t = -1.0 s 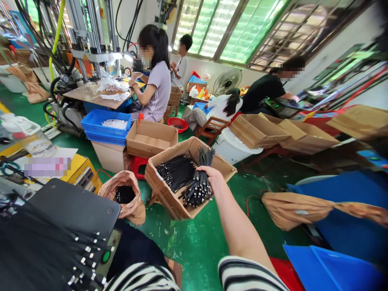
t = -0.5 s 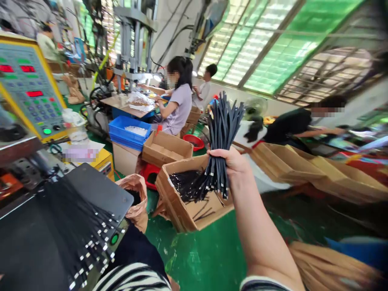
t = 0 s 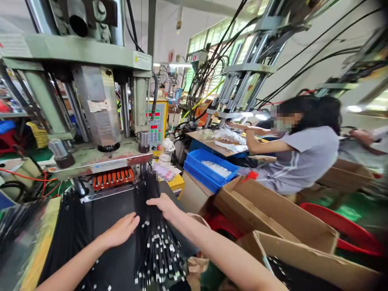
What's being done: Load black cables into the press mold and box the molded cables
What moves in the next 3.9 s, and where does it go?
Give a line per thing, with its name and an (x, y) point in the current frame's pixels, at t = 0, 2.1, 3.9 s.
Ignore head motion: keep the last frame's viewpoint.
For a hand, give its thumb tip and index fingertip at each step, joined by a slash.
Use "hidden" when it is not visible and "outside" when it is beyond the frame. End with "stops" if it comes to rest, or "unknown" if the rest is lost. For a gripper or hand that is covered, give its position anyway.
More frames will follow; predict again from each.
left hand: (140, 217)/(139, 214) (108, 173)/(109, 173) unknown
right hand: (149, 203)/(153, 199) (126, 171)/(128, 172) (155, 201)/(161, 205)

